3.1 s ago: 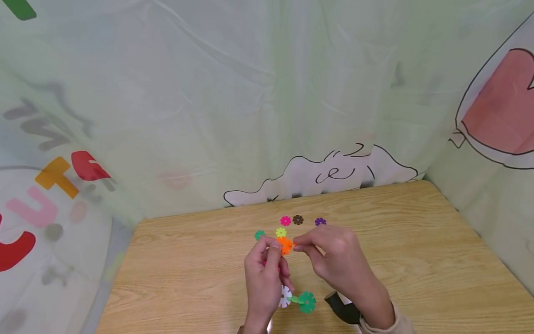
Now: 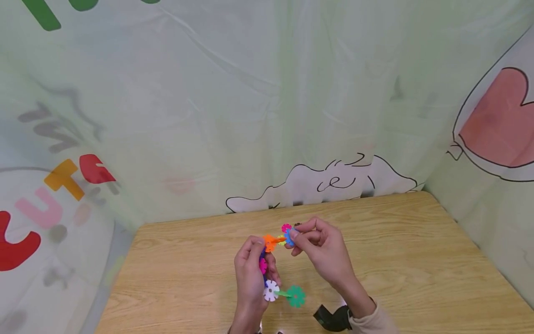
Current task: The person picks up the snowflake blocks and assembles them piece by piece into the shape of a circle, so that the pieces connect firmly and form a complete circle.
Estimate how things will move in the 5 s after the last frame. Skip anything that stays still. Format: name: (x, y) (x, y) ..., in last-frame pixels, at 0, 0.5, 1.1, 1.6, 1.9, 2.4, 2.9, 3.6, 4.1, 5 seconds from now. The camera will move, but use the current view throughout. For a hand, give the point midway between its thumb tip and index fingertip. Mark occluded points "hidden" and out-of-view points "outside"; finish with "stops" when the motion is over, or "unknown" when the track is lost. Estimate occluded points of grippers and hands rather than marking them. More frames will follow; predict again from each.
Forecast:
light blue snowflake block: (290, 238) (288, 240) (288, 241) (285, 234) (283, 234) (282, 233) (285, 234) (273, 231) (278, 237) (271, 240)
yellow snowflake block: (281, 239) (281, 239) (281, 239) hidden hidden hidden (294, 252) (295, 232) (291, 241) (282, 244)
left hand: (278, 243) (278, 244) (280, 244) (273, 244) (271, 242) (269, 242) (272, 241) (265, 237) (273, 240) (281, 240)
right hand: (304, 233) (303, 236) (302, 236) (313, 223) (305, 232) (300, 256) (306, 253) (305, 236) (301, 243) (297, 246)

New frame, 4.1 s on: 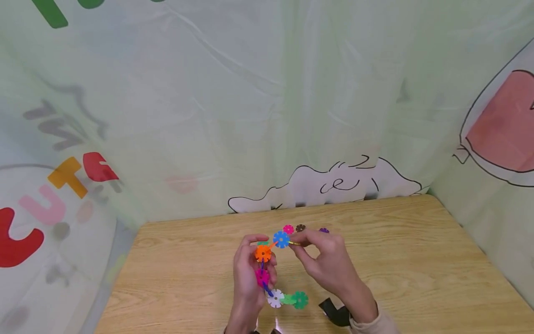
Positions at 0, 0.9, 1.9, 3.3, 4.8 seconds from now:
light blue snowflake block: (281, 239) (274, 242) (270, 239) (265, 241) (256, 235)
yellow snowflake block: (293, 243) (284, 246) (282, 241) (278, 241) (267, 234)
purple snowflake block: (324, 230) (324, 230) (324, 230) (298, 241) (279, 232)
left hand: (276, 242) (283, 242) (280, 240) (273, 241) (262, 238)
right hand: (303, 245) (299, 248) (340, 221) (309, 239) (327, 220)

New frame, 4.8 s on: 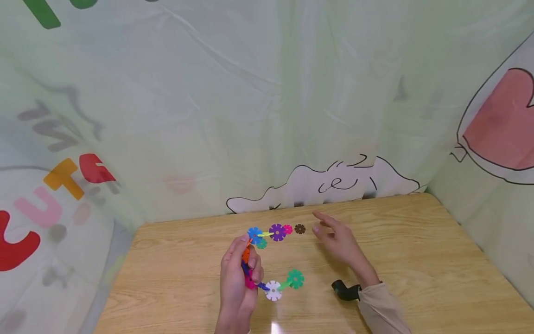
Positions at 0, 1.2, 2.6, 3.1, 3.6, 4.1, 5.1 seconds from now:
multicolored snowflake block chain: (262, 287) (262, 285) (286, 295) (289, 295) (288, 296) stops
light blue snowflake block: (255, 236) (253, 234) (257, 259) (262, 264) stops
yellow snowflake block: (265, 234) (264, 232) (262, 249) hidden hidden hidden hidden
purple snowflake block: (277, 232) (275, 230) (268, 239) (270, 241) (271, 243) (276, 245) (275, 246)
brown snowflake block: (300, 228) (312, 251) (291, 230) (281, 238) (284, 241) (290, 245) (286, 246)
left hand: (261, 238) (259, 237) (273, 241) (279, 241) (281, 242) (285, 246) (284, 247)
right hand: (325, 219) (324, 252) (300, 234) (296, 241) (299, 246) (305, 247) (298, 250)

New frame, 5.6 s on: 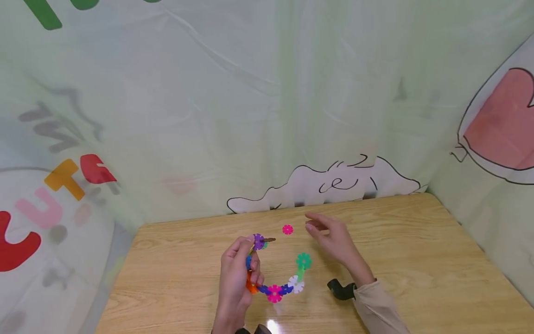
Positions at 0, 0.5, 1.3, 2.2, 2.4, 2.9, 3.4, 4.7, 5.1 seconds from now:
light blue snowflake block: (249, 262) (250, 263) (245, 263) (251, 264) (250, 263) (253, 264) (248, 262) (238, 259) (234, 264)
yellow snowflake block: hidden hidden (249, 250) (255, 251) (253, 251) (255, 252) (252, 250) (238, 248) (235, 253)
purple snowflake block: (259, 241) (259, 241) (255, 240) (260, 241) (259, 241) (260, 241) (257, 240) (244, 237) (239, 241)
brown snowflake block: (270, 239) (271, 240) (267, 238) (272, 238) (271, 238) (271, 239) (267, 238) (253, 233) (248, 234)
pink snowflake block: (288, 229) (291, 239) (292, 227) (285, 234) (283, 235) (281, 238) (277, 237) (262, 230) (256, 229)
green snowflake block: (264, 245) (264, 245) (264, 245) (264, 245) (264, 245) (264, 245) (264, 245) (284, 250) (290, 223)
left hand: (268, 241) (268, 241) (265, 240) (269, 241) (268, 240) (270, 241) (265, 240) (251, 238) (248, 243)
right hand: (316, 220) (298, 240) (309, 227) (300, 231) (299, 231) (296, 235) (295, 231) (292, 252) (295, 228)

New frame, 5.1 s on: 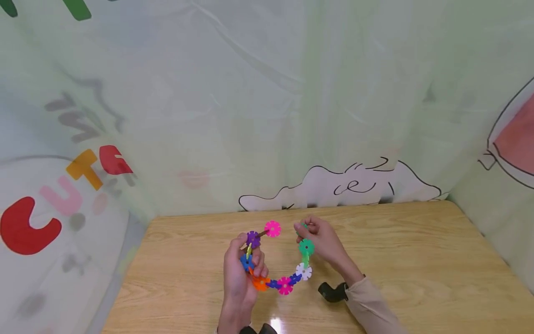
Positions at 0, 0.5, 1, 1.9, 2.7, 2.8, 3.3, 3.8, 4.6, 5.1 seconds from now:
multicolored snowflake block chain: (285, 285) (290, 280) (292, 287) (295, 291) (300, 288) (299, 286) (296, 280) (302, 282) (300, 284) (297, 282)
light blue snowflake block: (247, 263) (248, 268) hidden hidden hidden hidden hidden hidden hidden (256, 271)
yellow snowflake block: (249, 251) (248, 257) (250, 257) hidden (257, 260) (255, 258) (249, 259) (255, 265) (253, 262) (253, 261)
purple snowflake block: (253, 239) (247, 244) (253, 248) (262, 252) (260, 251) (258, 250) (253, 250) (260, 255) (258, 258) (255, 248)
pink snowflake block: (273, 228) (260, 226) (264, 228) (275, 234) (272, 232) (268, 230) (262, 230) (272, 236) (270, 237) (271, 233)
green snowflake block: (304, 225) (305, 215) (286, 225) (288, 236) (286, 233) (282, 231) (276, 229) (286, 236) (284, 240) (285, 235)
left hand: (261, 242) (258, 242) (267, 233) (281, 238) (276, 240) (272, 239) (268, 237) (277, 241) (275, 246) (270, 230)
right hand: (308, 230) (313, 212) (294, 225) (299, 239) (311, 225) (322, 219) (315, 237) (314, 238) (310, 240) (308, 236)

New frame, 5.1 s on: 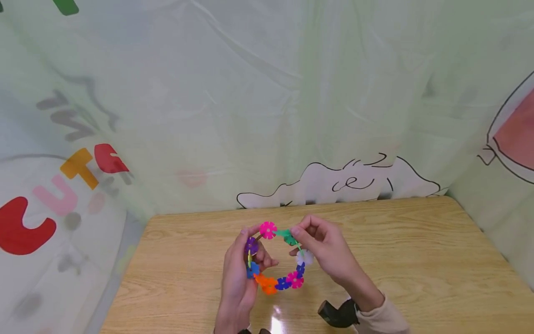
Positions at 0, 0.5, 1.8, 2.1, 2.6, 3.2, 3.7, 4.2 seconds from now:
multicolored snowflake block chain: (295, 279) (302, 257) (295, 272) (293, 271) (292, 270) (290, 269) (291, 268) (302, 276)
light blue snowflake block: (253, 269) (270, 231) (293, 240) (293, 240) (293, 239) (293, 238) (293, 238) (288, 246)
yellow snowflake block: (249, 259) (274, 222) (301, 238) (301, 238) (301, 237) (302, 237) (301, 237) (293, 241)
purple snowflake block: (252, 246) (278, 213) (309, 238) (309, 238) (309, 238) (310, 238) (310, 239) (300, 238)
brown snowflake block: (258, 237) (286, 208) (316, 242) (316, 243) (316, 242) (317, 243) (317, 243) (308, 239)
pink snowflake block: (268, 230) (297, 206) (323, 248) (322, 249) (322, 249) (322, 249) (323, 250) (316, 242)
green snowflake block: (282, 233) (308, 214) (326, 256) (324, 257) (325, 257) (323, 258) (323, 259) (322, 250)
left hand: (267, 228) (284, 238) (296, 253) (297, 256) (299, 253) (295, 251) (299, 258) (301, 266)
right hand: (305, 233) (327, 217) (345, 256) (339, 249) (339, 249) (339, 251) (339, 248) (337, 246)

